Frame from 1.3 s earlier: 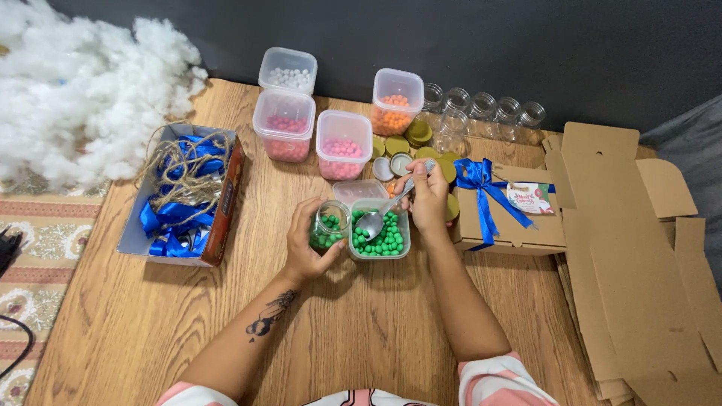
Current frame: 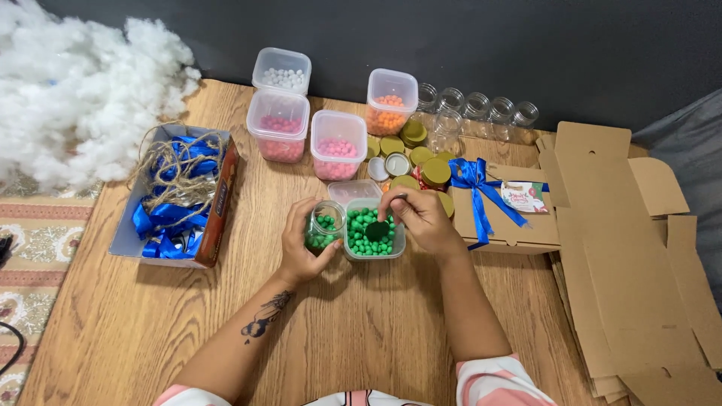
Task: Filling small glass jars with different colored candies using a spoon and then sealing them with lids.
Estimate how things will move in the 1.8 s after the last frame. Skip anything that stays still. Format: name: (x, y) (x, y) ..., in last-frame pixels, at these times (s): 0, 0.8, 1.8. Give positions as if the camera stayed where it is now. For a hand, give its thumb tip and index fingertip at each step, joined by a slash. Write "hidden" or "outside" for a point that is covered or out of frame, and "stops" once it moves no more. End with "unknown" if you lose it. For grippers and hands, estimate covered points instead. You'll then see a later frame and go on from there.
metal spoon with white handle: (388, 215) (398, 201) (405, 189)
right hand: (389, 197)/(376, 210) (420, 168)/(407, 175) (453, 159)/(442, 156)

